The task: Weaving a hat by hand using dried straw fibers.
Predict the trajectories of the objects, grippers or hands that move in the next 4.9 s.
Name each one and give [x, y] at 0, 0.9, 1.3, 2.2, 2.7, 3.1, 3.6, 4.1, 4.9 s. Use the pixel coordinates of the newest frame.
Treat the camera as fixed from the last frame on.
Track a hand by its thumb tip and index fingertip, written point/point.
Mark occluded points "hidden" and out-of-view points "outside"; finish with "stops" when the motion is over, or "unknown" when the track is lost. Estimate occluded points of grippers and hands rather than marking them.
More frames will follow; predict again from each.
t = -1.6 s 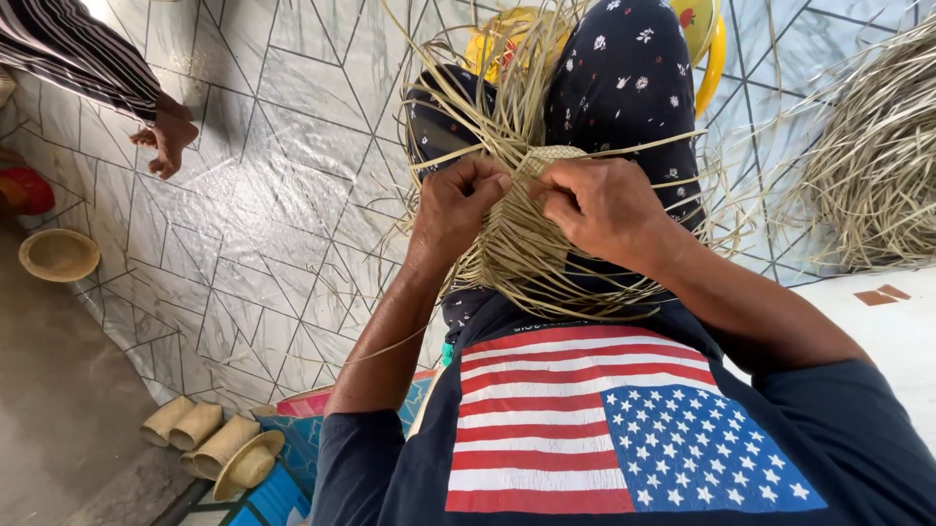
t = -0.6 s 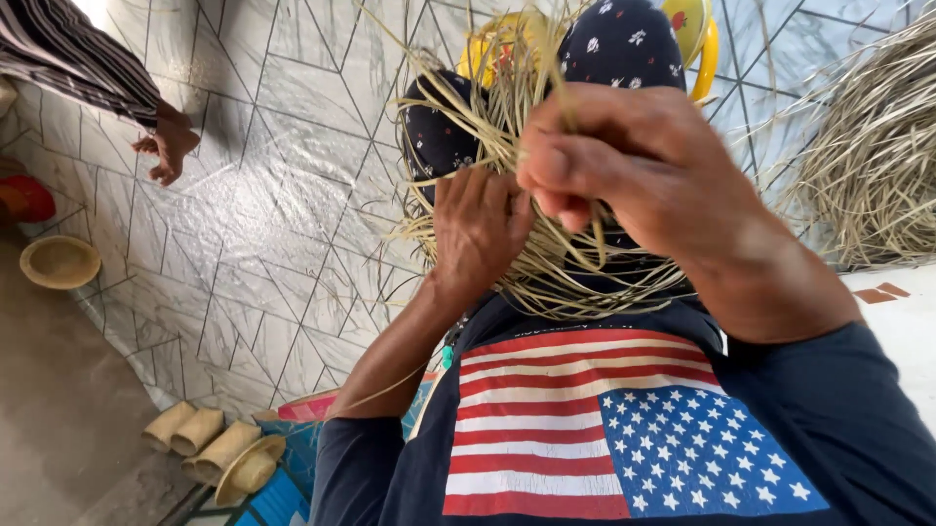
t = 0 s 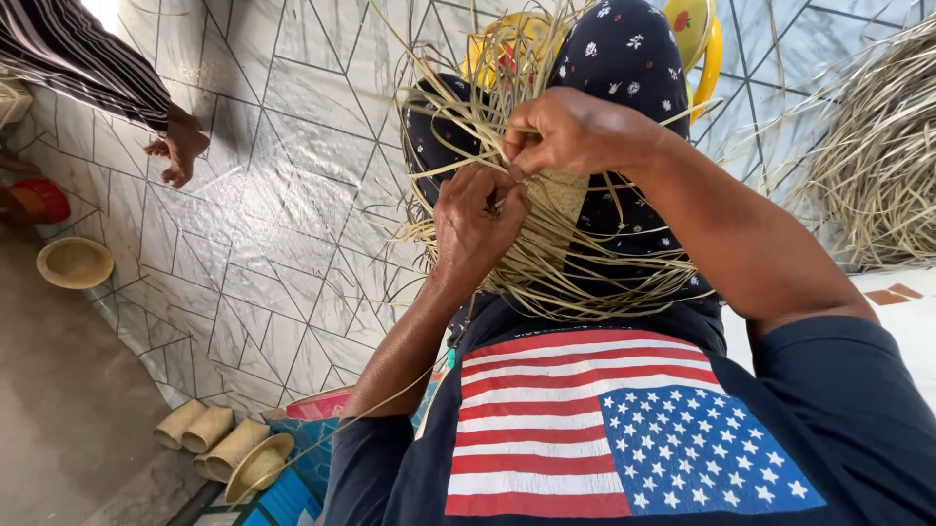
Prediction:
partly woven straw hat: [548, 207] [534, 217] [527, 225] [538, 212] [537, 199] [530, 203] [538, 209] [525, 213] [550, 201]
left hand: [516, 194]/[510, 199] [513, 181]/[504, 193] [518, 179]/[508, 198] [511, 182]/[493, 200] [510, 177]/[498, 200] [503, 169]/[504, 189] [518, 174]/[492, 192] [504, 170]/[508, 171] [528, 176]/[526, 184]
right hand: [521, 171]/[515, 164] [564, 198]/[557, 189] [522, 192]/[544, 198] [524, 161]/[513, 147] [503, 153]/[519, 147] [518, 145]/[531, 140] [568, 166]/[572, 167] [548, 186]/[551, 176] [557, 203]/[559, 215]

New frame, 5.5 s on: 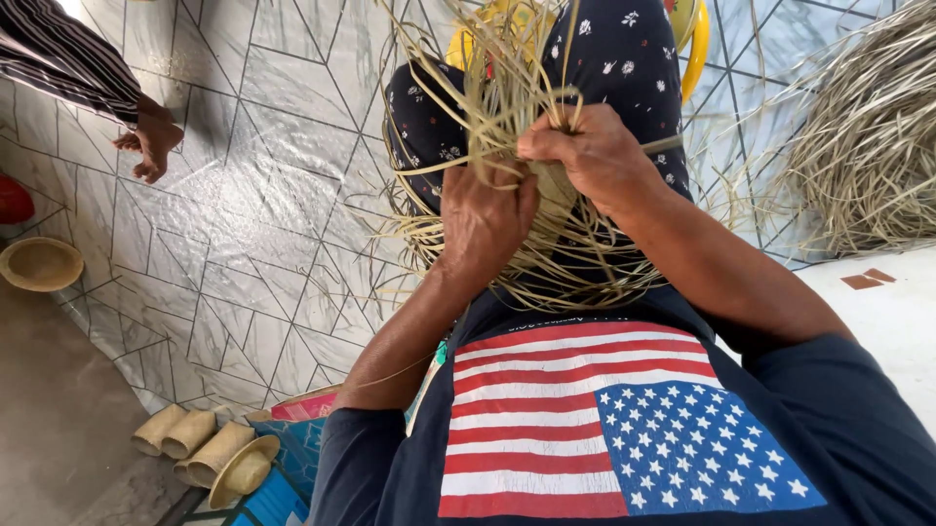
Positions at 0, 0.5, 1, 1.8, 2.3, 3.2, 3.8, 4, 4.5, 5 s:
partly woven straw hat: [547, 202] [546, 205] [543, 205] [539, 219] [542, 214] [537, 214] [545, 210] [556, 208] [538, 194] [544, 192]
left hand: [528, 172]/[519, 174] [526, 180]/[519, 176] [520, 174]/[515, 193] [517, 175]/[505, 203] [527, 177]/[509, 208] [527, 175]/[511, 180] [531, 157]/[516, 161] [545, 159]/[525, 182] [512, 151]/[509, 151] [531, 139]/[521, 141]
right hand: [527, 135]/[529, 158] [538, 156]/[541, 148] [519, 140]/[528, 144] [555, 168]/[567, 171] [553, 185]/[598, 188] [516, 106]/[535, 120] [556, 168]/[571, 169] [570, 188]/[588, 180] [767, 189]/[774, 188] [676, 243]/[680, 229]

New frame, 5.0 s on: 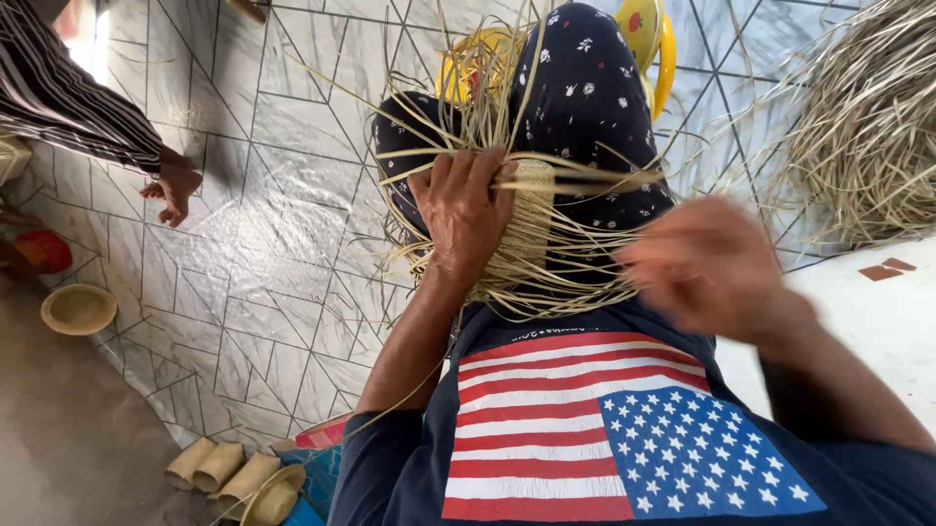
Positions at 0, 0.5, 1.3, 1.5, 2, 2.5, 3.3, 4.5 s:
partly woven straw hat: [524, 207] [510, 214] [521, 232] [517, 236] [525, 236] [517, 223] [486, 223] [513, 176]
left hand: [507, 159]/[498, 161] [404, 107]/[402, 111] [492, 220]/[491, 218] [489, 223]/[488, 224] [473, 284]/[466, 251] [358, 258]/[354, 251] [316, 324]/[314, 329] [336, 295]/[355, 294]
right hand: [653, 247]/[655, 234] [557, 206]/[548, 164] [508, 190]/[504, 193] [508, 191]/[527, 196] [555, 219]/[556, 147] [545, 329]/[557, 229] [529, 284]/[515, 246] [620, 111]/[598, 114]

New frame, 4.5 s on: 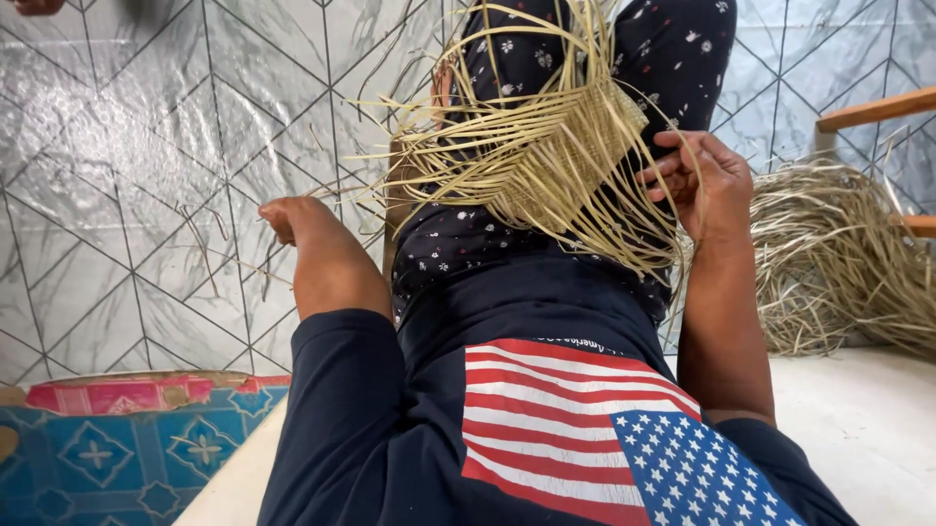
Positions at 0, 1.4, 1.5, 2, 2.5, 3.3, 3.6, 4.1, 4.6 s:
partly woven straw hat: [567, 158] [624, 73] [591, 100] [526, 167] [404, 126] [421, 139] [420, 146] [482, 172] [647, 186]
left hand: [261, 211]/[280, 221] [677, 105]/[646, 112] [626, 144]/[592, 156] [502, 205]/[505, 188] [308, 105]/[311, 70] [295, 131]/[326, 103] [301, 140]/[326, 116] [422, 178]/[423, 169] [639, 208]/[642, 205]
right hand: [697, 140]/[670, 137] [572, 182]/[599, 133] [553, 211]/[571, 165] [529, 274]/[531, 241] [532, 273]/[510, 246] [536, 286]/[509, 259] [536, 289]/[508, 261] [586, 285]/[558, 262] [679, 324]/[705, 226]

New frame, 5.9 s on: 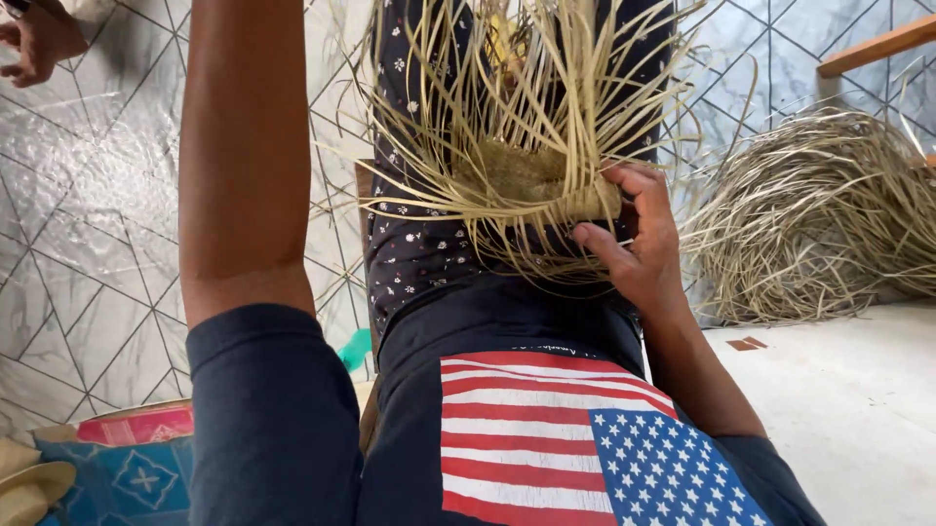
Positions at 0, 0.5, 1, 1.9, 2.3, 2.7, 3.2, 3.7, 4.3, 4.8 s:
partly woven straw hat: [541, 187] [541, 187] [520, 193] [500, 198] [514, 192] [532, 164] [553, 166] [548, 179] [569, 177] [582, 178]
left hand: outside/[479, 52] [384, 199]/[422, 191] [433, 220]/[442, 211] [405, 192]/[408, 169] [431, 191]/[434, 171] [482, 166]/[488, 131] [549, 153]/[529, 149] [553, 199]/[545, 187] [577, 180]/[569, 174] [566, 161]/[561, 166]
right hand: [571, 224]/[604, 174] [580, 233]/[609, 175] [570, 222]/[602, 171] [546, 234]/[590, 151] [547, 194]/[594, 134] [565, 149]/[589, 98] [536, 196]/[588, 124] [594, 184]/[583, 171] [596, 168]/[593, 176] [384, 314]/[388, 316]

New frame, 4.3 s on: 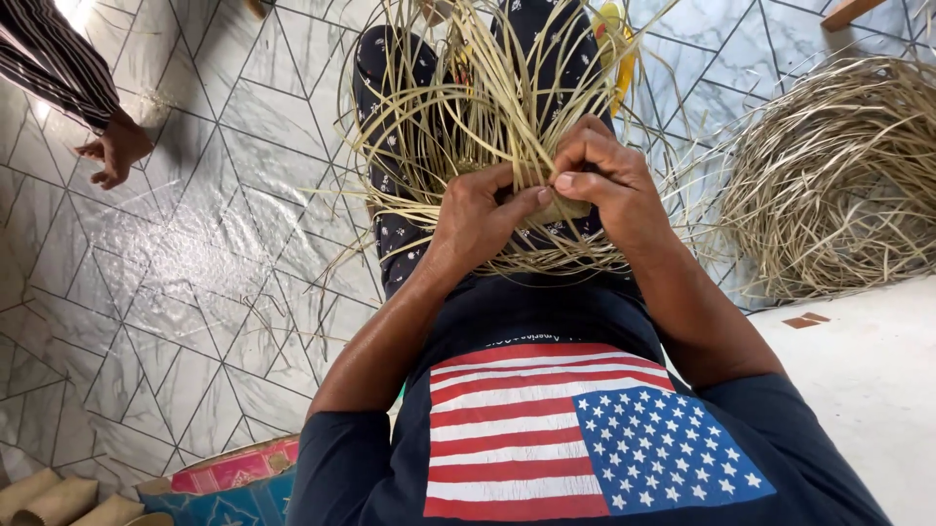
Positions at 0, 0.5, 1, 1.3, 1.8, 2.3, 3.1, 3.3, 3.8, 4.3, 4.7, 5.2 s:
partly woven straw hat: [535, 187] [541, 188] [537, 190] [536, 195] [511, 194] [520, 183] [506, 190] [501, 184] [510, 178] stops
left hand: [543, 189]/[538, 183] [532, 172]/[530, 176] [504, 179]/[497, 204] [528, 172]/[526, 180] [518, 194]/[516, 185] [501, 202]/[484, 197] [486, 196]/[489, 188] [486, 189]/[483, 188] [494, 179]/[487, 180] [500, 179]/[492, 179] [497, 180]/[496, 172] [500, 188]/[498, 176]
right hand: [557, 175]/[556, 182] [370, 349]/[377, 350] [355, 367]/[360, 375] [368, 417]/[367, 413] [525, 209]/[498, 209] [539, 182]/[544, 156] [530, 194]/[534, 184] [522, 181]/[528, 174] [528, 165]/[538, 159] [533, 147]/[534, 147] [517, 172]/[536, 179] [513, 187]/[540, 189]

